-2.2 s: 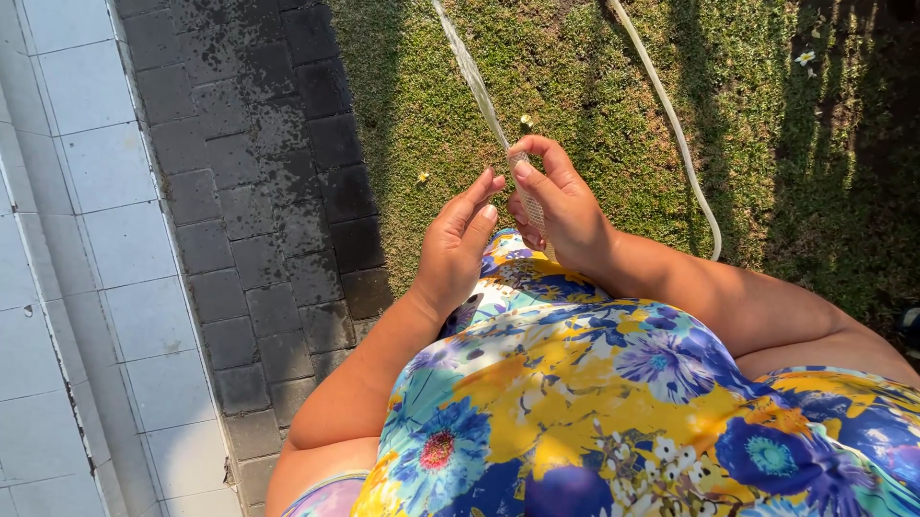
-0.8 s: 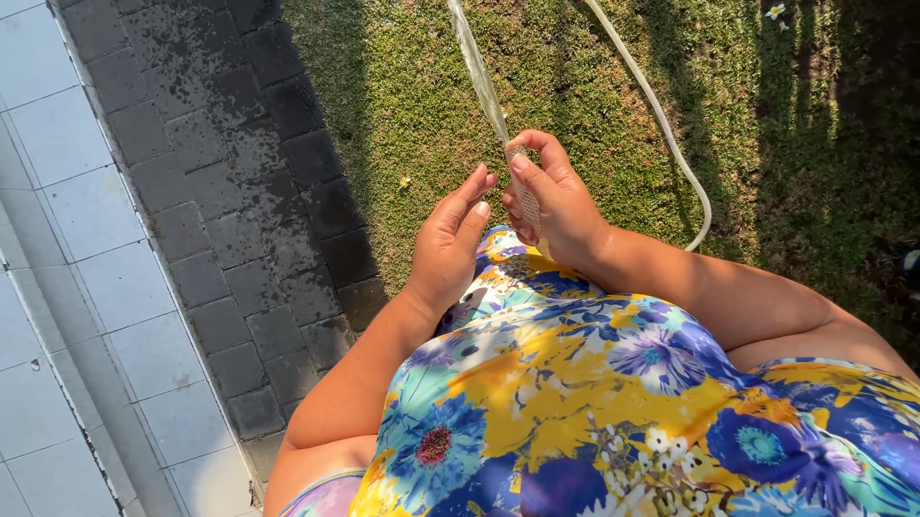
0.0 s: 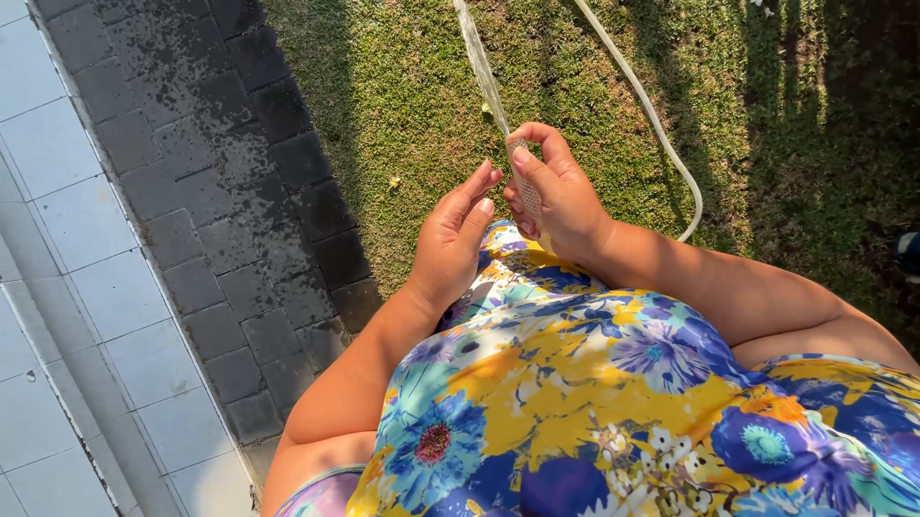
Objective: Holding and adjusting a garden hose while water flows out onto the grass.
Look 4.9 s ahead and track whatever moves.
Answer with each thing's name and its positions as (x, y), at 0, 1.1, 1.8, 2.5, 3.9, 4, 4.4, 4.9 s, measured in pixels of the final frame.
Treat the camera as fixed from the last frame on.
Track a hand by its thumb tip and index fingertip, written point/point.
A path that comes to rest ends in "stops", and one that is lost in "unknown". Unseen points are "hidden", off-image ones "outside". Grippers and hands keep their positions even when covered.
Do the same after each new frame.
white garden hose: (528, 192) (504, 202) (563, 200) (591, 207) (472, 285) (478, 296) (501, 349) (569, 498)
left hand: (489, 208)/(490, 166) (467, 211)/(466, 170) (528, 206)/(529, 166) (549, 219)/(545, 179) (442, 278)/(461, 246) (450, 287)/(472, 256) (479, 332)/(501, 302) (545, 471)/(570, 445)
right hand: (519, 154)/(513, 141) (491, 162)/(483, 152) (557, 157)/(547, 147) (584, 168)/(573, 156) (481, 249)/(479, 242) (489, 261)/(486, 254) (516, 320)/(513, 306) (592, 477)/(587, 458)

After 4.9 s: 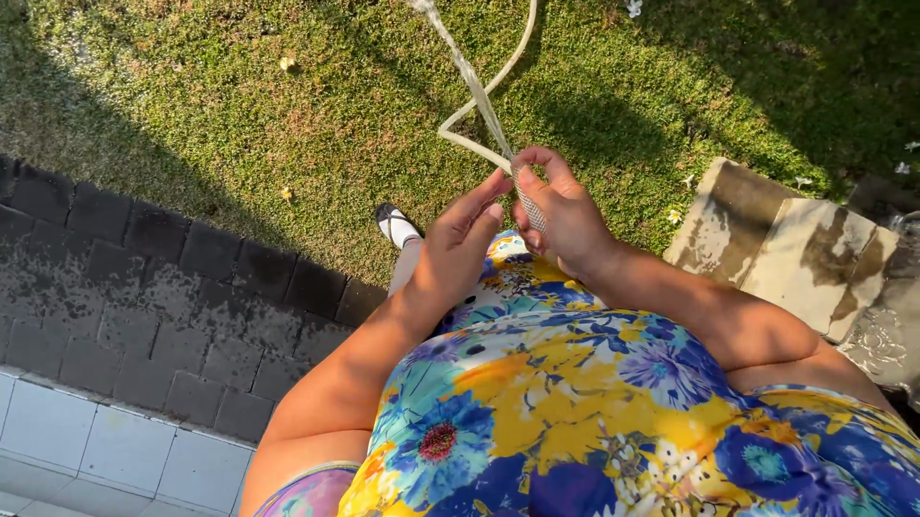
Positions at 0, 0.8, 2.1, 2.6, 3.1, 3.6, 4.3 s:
white garden hose: (532, 211) (414, 286) (313, 342) (300, 355) (282, 366) (296, 356) (284, 353)
left hand: (496, 213)/(500, 176) (392, 282)/(393, 246) (284, 341)/(284, 300) (273, 356)/(272, 314) (248, 369)/(244, 328) (266, 357)/(263, 317) (257, 351)/(255, 311)
right hand: (525, 170)/(516, 166) (395, 254)/(390, 242) (290, 311)/(291, 301) (273, 326)/(275, 315) (255, 338)/(256, 325) (268, 327)/(271, 318) (254, 323)/(257, 312)

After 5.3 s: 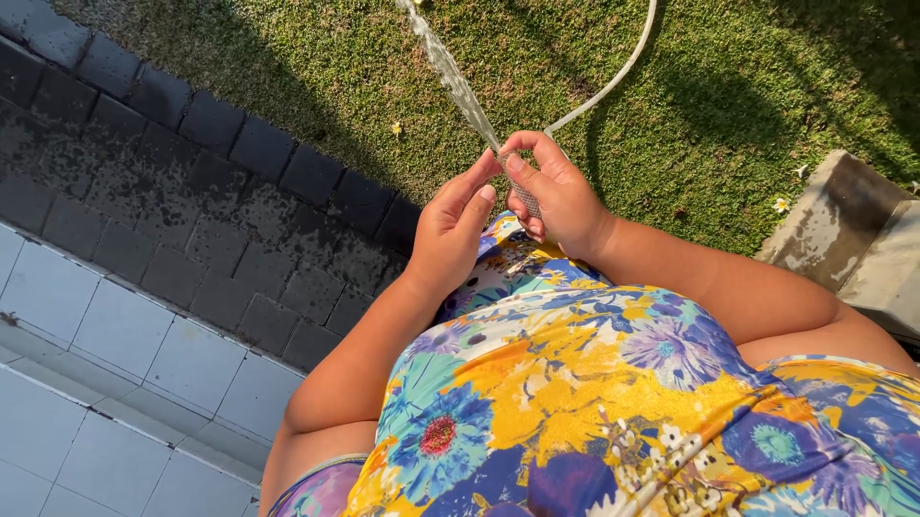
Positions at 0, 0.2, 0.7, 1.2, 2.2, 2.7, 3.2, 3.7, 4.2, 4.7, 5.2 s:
white garden hose: (525, 198) (519, 202) (518, 193) (544, 109) outside outside outside outside outside outside outside
left hand: (489, 195)/(492, 155) (484, 197)/(486, 157) (482, 191)/(483, 152) (511, 117)/(507, 81) outside outside outside outside outside outside outside
right hand: (513, 159)/(504, 155) (507, 160)/(499, 157) (505, 152)/(496, 151) (528, 66)/(516, 70) outside outside outside outside outside outside outside

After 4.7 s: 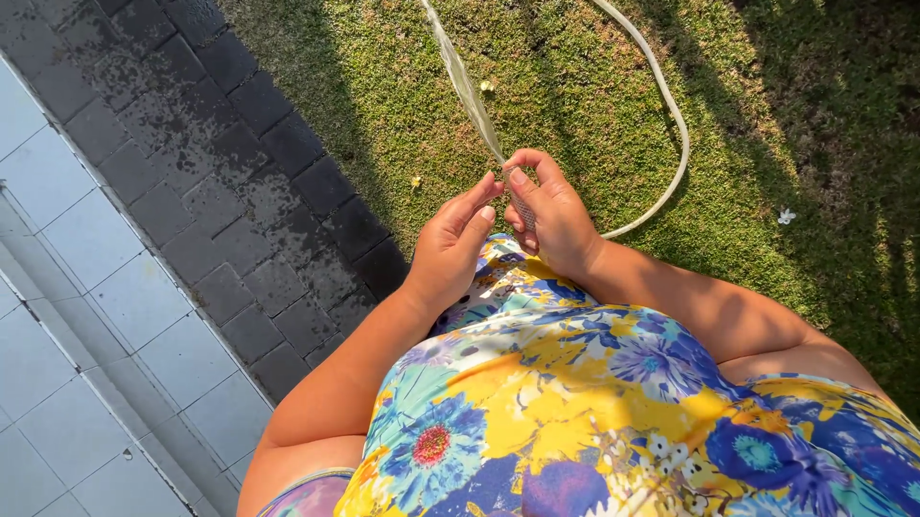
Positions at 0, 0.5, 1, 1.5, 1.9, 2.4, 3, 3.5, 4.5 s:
white garden hose: (523, 213) (468, 202) (483, 200) (534, 206) (573, 214) (584, 222) (547, 200) (417, 164) (435, 315)
left hand: (489, 216)/(493, 177) (437, 207)/(440, 170) (447, 207)/(450, 169) (497, 213)/(502, 175) (536, 221)/(543, 184) (547, 230)/(551, 191) (506, 209)/(513, 171) (383, 170)/(393, 135) (419, 298)/(450, 279)
right hand: (516, 175)/(508, 170) (455, 166)/(448, 163) (474, 163)/(465, 158) (531, 168)/(522, 164) (574, 178)/(564, 171) (584, 187)/(572, 179) (547, 160)/(538, 155) (413, 126)/(408, 125) (457, 301)/(464, 286)

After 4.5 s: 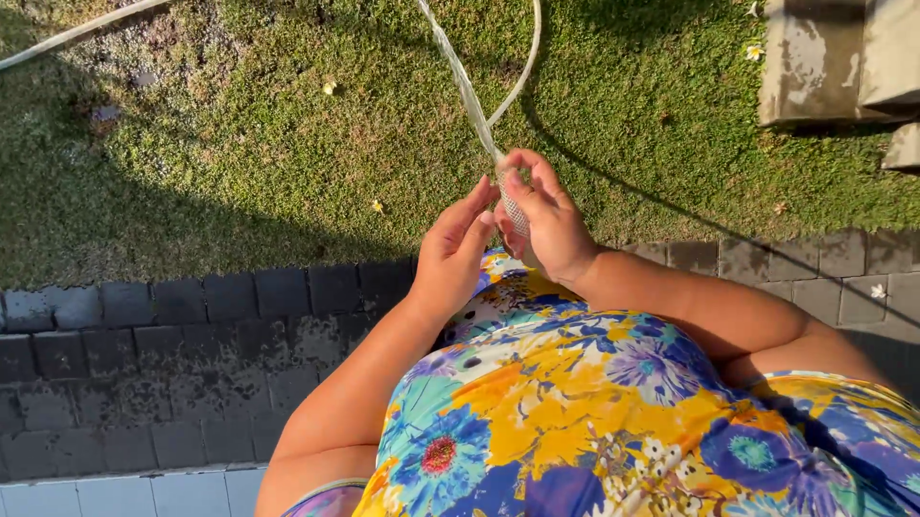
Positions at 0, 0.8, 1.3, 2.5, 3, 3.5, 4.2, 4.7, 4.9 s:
white garden hose: (513, 210) (699, 334) (614, 333) (432, 421) (452, 411) (494, 413) (499, 406) (473, 405) (466, 405)
left hand: (488, 220)/(488, 182) (690, 384)/(677, 385) (615, 398)/(608, 406) (446, 470)/(446, 416) (452, 438)/(464, 412) (492, 441)/(503, 415) (499, 436)/(510, 411) (475, 435)/(485, 403) (469, 435)/(478, 402)
right hand: (514, 176)/(504, 166) (726, 314)/(712, 287) (601, 348)/(610, 305) (420, 440)/(428, 403) (447, 428)/(448, 395) (488, 431)/(490, 395) (496, 427)/(498, 391) (469, 426)/(467, 393) (461, 425)/(461, 394)

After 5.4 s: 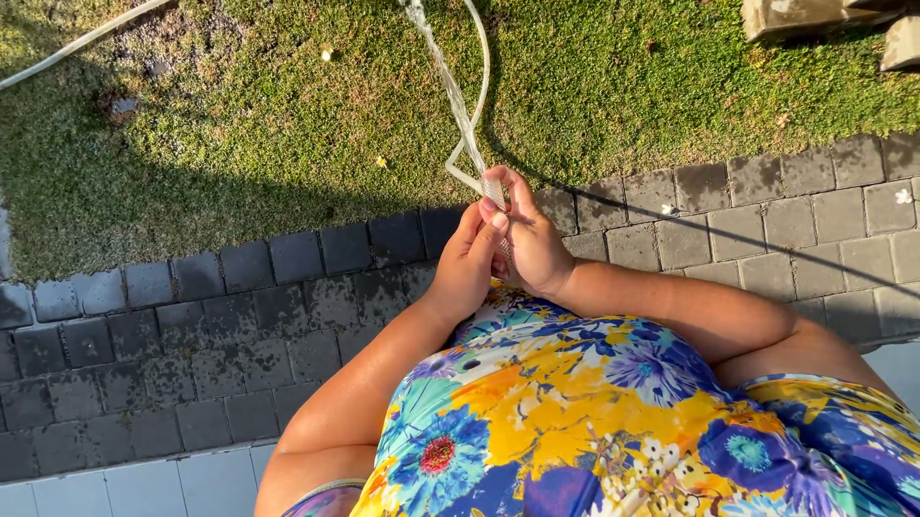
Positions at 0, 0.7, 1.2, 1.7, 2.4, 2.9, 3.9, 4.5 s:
white garden hose: (493, 191) (488, 197) (460, 211) (460, 210) (434, 213) (407, 220) (405, 251) (561, 239)
left hand: (498, 222)/(506, 203) (490, 226)/(500, 213) (463, 238)/(472, 216) (465, 238)/(474, 219) (440, 241)/(450, 221) (415, 246)/(426, 228) (413, 275)/(427, 259) (563, 264)/(571, 257)
right hand: (490, 205)/(488, 176) (483, 209)/(481, 181) (453, 220)/(449, 194) (455, 220)/(454, 194) (426, 225)/(423, 199) (399, 231)/(395, 207) (398, 258)/(397, 238) (561, 244)/(555, 228)

